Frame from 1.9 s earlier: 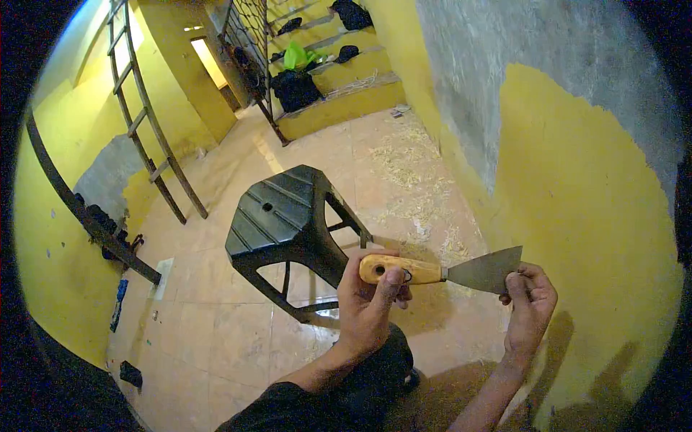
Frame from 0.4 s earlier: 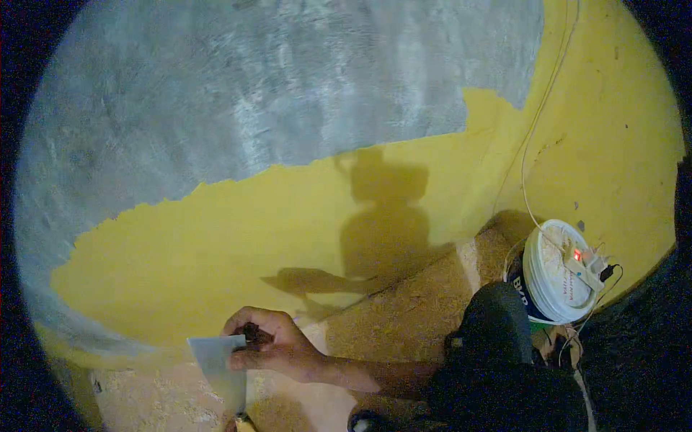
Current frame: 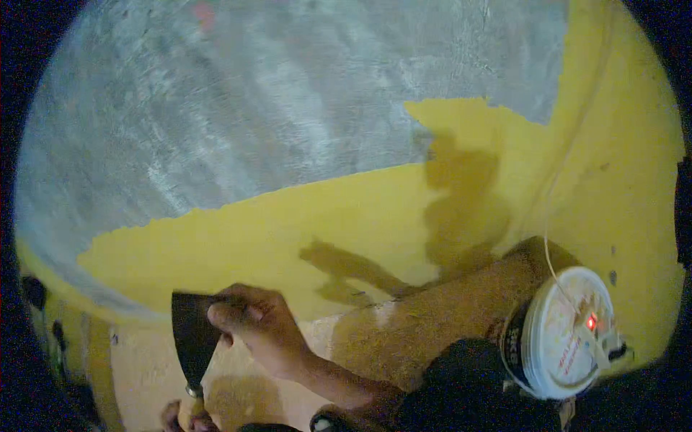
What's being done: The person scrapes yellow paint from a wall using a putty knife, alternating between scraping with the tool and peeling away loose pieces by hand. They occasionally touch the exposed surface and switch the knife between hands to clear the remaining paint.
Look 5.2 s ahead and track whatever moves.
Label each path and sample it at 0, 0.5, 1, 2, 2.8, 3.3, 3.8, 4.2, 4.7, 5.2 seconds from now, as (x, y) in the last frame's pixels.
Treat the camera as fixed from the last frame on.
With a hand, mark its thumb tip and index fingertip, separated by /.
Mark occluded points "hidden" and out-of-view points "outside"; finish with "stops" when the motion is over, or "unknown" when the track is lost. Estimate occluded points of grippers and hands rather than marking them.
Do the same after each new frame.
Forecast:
wooden-handled metal putty knife: (194, 365) (325, 214) (362, 200) (400, 198) (401, 199) (403, 198) (411, 173) (364, 188) (361, 160) (381, 178)
left hand: (190, 421)/(182, 402) (298, 275)/(247, 230) (337, 272)/(326, 206) (392, 267)/(367, 212) (396, 259)/(375, 210) (405, 251)/(372, 203) (412, 227)/(375, 174) (344, 256)/(334, 194) (307, 221)/(282, 181) (357, 231)/(330, 205)
right hand: (210, 309)/(208, 313) (376, 177)/(366, 199) (407, 152)/(397, 185) (431, 141)/(414, 175) (439, 144)/(418, 167) (432, 133)/(417, 163) (454, 112)/(431, 145) (404, 172)/(375, 198) (398, 150)/(384, 162) (411, 161)/(394, 185)

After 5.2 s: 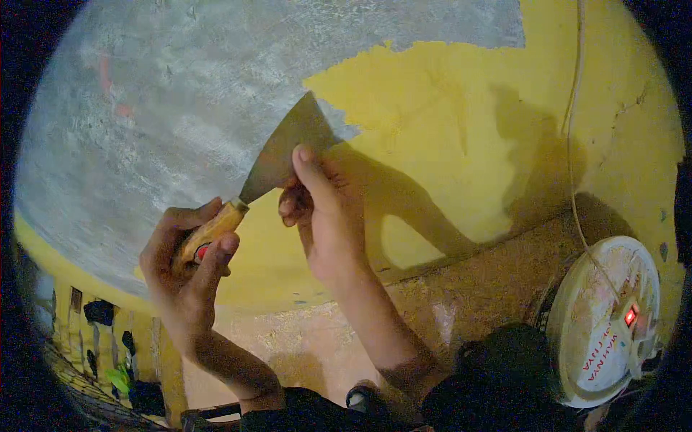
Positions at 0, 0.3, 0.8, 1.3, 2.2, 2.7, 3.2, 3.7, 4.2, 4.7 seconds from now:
wooden-handled metal putty knife: (263, 177) (290, 178) (325, 170) (273, 195) (236, 162) (234, 178) (232, 179) (252, 162) (230, 182) (258, 156)
left hand: (232, 231)/(215, 213) (273, 225)/(247, 222) (313, 222)/(292, 216) (261, 241)/(239, 225) (212, 199)/(190, 186) (211, 223)/(190, 211) (215, 214)/(196, 208) (230, 202)/(211, 199) (214, 215)/(194, 211) (235, 196)/(214, 193)
right hand: (305, 148)/(297, 176) (332, 142)/(322, 165) (364, 136)/(356, 160) (308, 162)/(299, 190) (286, 130)/(270, 157) (283, 140)/(271, 164) (278, 143)/(269, 162) (304, 123)/(287, 151) (277, 142)/(262, 176) (311, 121)/(293, 152)

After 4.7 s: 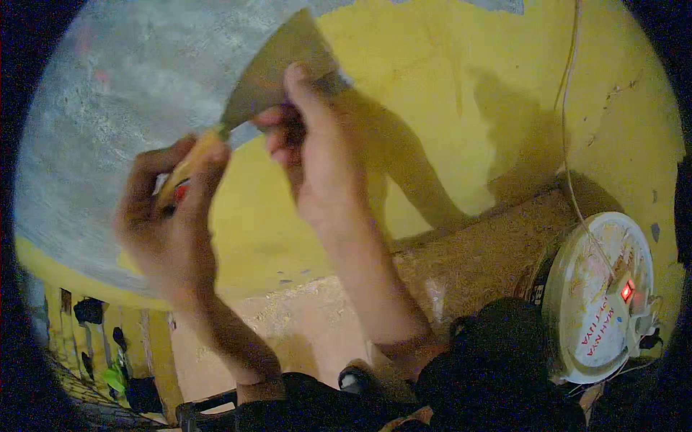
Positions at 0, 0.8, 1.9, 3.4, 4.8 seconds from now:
wooden-handled metal putty knife: (240, 106) (224, 102) (235, 97) (202, 90) (200, 57)
left hand: (212, 151)/(190, 150) (196, 147)/(174, 147) (210, 145)/(183, 140) (165, 145)/(143, 132) (153, 100)/(142, 88)
right hand: (301, 67)/(280, 103) (285, 56)/(265, 86) (298, 54)/(273, 83) (277, 55)/(243, 77) (279, 28)/(241, 64)

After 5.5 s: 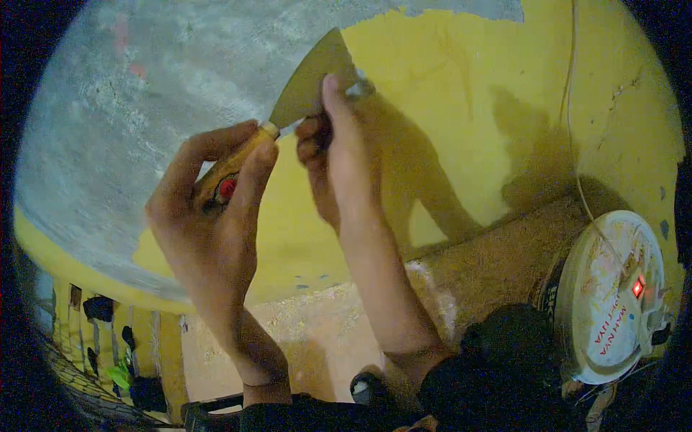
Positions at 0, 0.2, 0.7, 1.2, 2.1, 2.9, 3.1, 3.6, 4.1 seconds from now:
wooden-handled metal putty knife: (287, 108) (272, 132) (295, 118) (275, 133) (299, 121) (319, 117) (285, 128) (293, 110) (269, 118)
left hand: (262, 147)/(247, 140) (250, 165)/(236, 159) (274, 153)/(258, 148) (259, 167)/(241, 162) (277, 163)/(257, 155) (301, 156)/(282, 149) (271, 162)/(250, 156) (271, 147)/(253, 141) (251, 150)/(234, 147)
right hand: (334, 78)/(316, 105) (314, 92)/(301, 127) (343, 81)/(328, 117) (318, 98)/(307, 134) (340, 89)/(324, 122) (356, 88)/(342, 120) (334, 87)/(319, 122) (339, 78)/(320, 108) (320, 79)/(304, 112)

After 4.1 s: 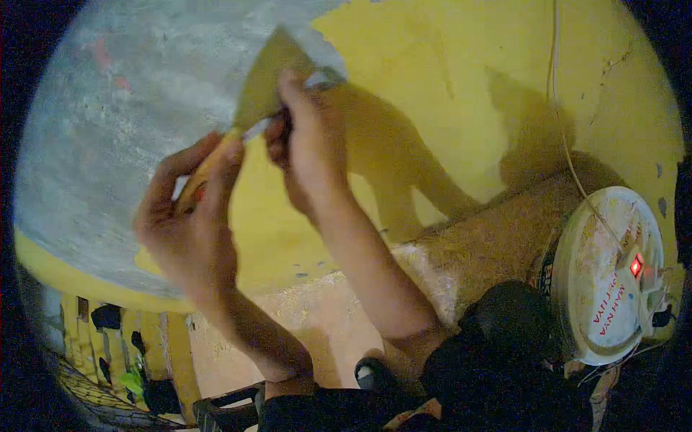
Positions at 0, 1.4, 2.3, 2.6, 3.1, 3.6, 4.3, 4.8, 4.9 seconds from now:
wooden-handled metal putty knife: (245, 112) (272, 111) (266, 113) (301, 107) (233, 208) (215, 235) (218, 235) (217, 240) (217, 243)
left hand: (230, 144)/(215, 143) (257, 143)/(241, 142) (251, 144)/(237, 144) (284, 140)/(265, 135) (244, 243)/(240, 237) (218, 246)/(216, 251) (196, 237)/(197, 236) (167, 232)/(174, 225) (181, 237)/(172, 225)
right hand: (292, 70)/(279, 103) (319, 66)/(304, 102) (308, 77)/(299, 112) (344, 70)/(324, 102) (233, 181)/(239, 185) (225, 262)/(226, 250) (235, 246)/(244, 247) stops

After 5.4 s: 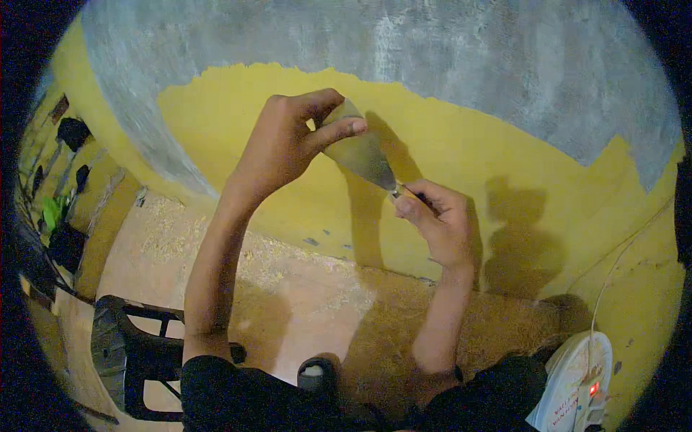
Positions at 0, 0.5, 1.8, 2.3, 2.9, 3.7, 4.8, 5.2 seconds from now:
wooden-handled metal putty knife: (381, 176) (386, 152) (293, 175) (218, 142) (203, 104) (205, 100) (244, 98) (284, 97)
left hand: (356, 126)/(327, 119) (334, 110)/(334, 107) (237, 113)/(219, 88) (188, 132)/(179, 116) (191, 105)/(173, 99) (192, 101)/(186, 96) (230, 97)/(213, 91) (252, 101)/(242, 87)
right hand: (396, 202)/(401, 199) (386, 195)/(395, 177) (291, 208)/(303, 192) (240, 160)/(242, 138) (223, 114)/(223, 98) (212, 110)/(224, 99) (255, 110)/(273, 99) (313, 110)/(321, 93)

